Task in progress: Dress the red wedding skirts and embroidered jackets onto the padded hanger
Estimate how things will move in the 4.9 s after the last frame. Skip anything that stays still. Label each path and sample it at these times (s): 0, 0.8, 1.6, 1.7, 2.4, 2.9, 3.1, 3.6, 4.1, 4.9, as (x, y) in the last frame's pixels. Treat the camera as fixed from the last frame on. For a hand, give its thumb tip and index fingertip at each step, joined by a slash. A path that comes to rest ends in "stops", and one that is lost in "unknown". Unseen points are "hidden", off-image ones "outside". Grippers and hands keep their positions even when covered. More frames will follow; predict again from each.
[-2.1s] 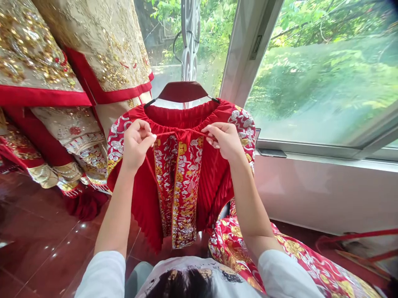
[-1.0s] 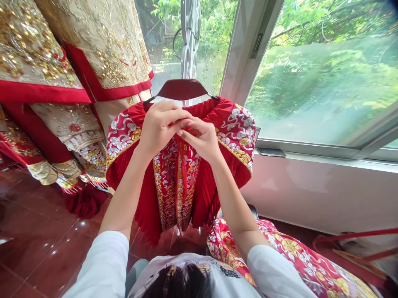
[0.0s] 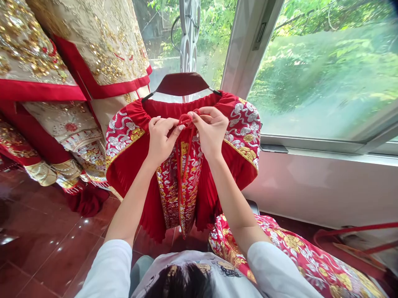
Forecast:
left hand: (184, 124)/(183, 128) (183, 122)/(182, 130) (179, 116)/(182, 126) (185, 120)/(184, 127) (182, 128)/(181, 130) (172, 129)/(172, 133) (174, 128)/(175, 131) (172, 132)/(177, 130) (172, 133)/(175, 134) (175, 129)/(179, 128)
right hand: (188, 112)/(192, 115) (185, 126)/(181, 130) (186, 124)/(182, 128) (185, 124)/(181, 132) (188, 128)/(185, 135) (195, 133)/(195, 134) (194, 131)/(192, 130) (192, 129)/(192, 132) (195, 132)/(191, 135) (191, 131)/(191, 136)

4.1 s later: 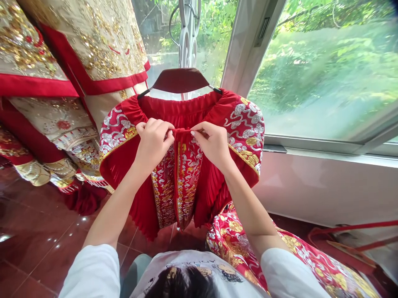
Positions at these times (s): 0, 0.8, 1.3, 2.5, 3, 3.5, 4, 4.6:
left hand: (170, 132)/(173, 133) (172, 128)/(177, 127) (165, 129)/(168, 128) (173, 133)/(170, 145) (167, 134)/(160, 143) (170, 135)/(166, 148) (173, 134)/(167, 151) (160, 132)/(160, 143)
right hand: (194, 132)/(189, 135) (189, 131)/(190, 135) (202, 125)/(200, 130) (179, 136)/(177, 135) (180, 135)/(177, 136) (180, 138)/(174, 138) (182, 138)/(177, 139) (186, 138)/(180, 134)

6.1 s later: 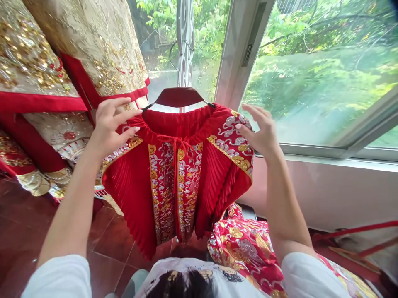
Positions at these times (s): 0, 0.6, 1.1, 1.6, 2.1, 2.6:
red pleated embroidered skirt: (178, 172) (185, 171) (182, 172) (179, 171) (192, 158) (192, 158)
red embroidered jacket: (249, 251) (249, 251) (249, 251) (249, 251) (281, 261) (282, 260)
left hand: (139, 131)/(145, 117) (135, 112)/(139, 116) (133, 119)/(133, 115) (155, 133)/(129, 113) (256, 271)/(261, 261) (251, 245)/(241, 247)

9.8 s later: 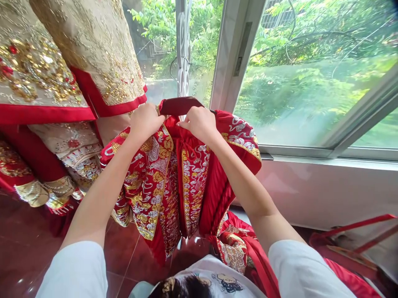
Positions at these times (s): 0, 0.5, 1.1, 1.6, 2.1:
red embroidered jacket: (142, 174) (140, 177) (142, 185) (146, 179) (148, 174)
dark red hanger with black arms: (181, 105) (183, 105) (192, 108) (196, 105) (196, 105)
left hand: (165, 117)/(158, 118) (166, 116)/(159, 117) (187, 117)/(194, 109) (188, 113)/(194, 107) (196, 111)/(200, 91)
right hand: (180, 122)/(186, 121) (185, 122)/(183, 124) (189, 116)/(187, 124) (218, 101)/(212, 98) (193, 117)/(195, 120)

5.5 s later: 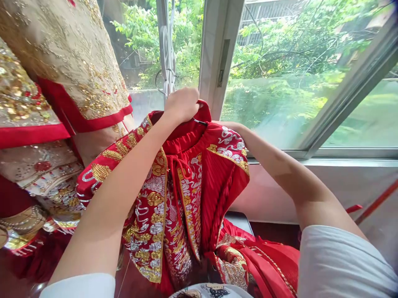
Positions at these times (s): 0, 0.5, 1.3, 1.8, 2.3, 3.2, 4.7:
red pleated embroidered skirt: (198, 190) (201, 199) (191, 195) (204, 189) (208, 204) (215, 214) (229, 194)
red embroidered jacket: (138, 199) (125, 177) (110, 172) (125, 166) (153, 161) stops
dark red hanger with black arms: (190, 118) (163, 118) stops
dark red hanger with black arms: hidden hidden hidden hidden (187, 163) (184, 147) hidden
left hand: (197, 105)/(194, 104) (228, 126)/(222, 119) (217, 136)/(204, 141) (224, 135)/(217, 135) (213, 150)/(200, 157) (219, 146)/(214, 152) (230, 140)/(222, 151)

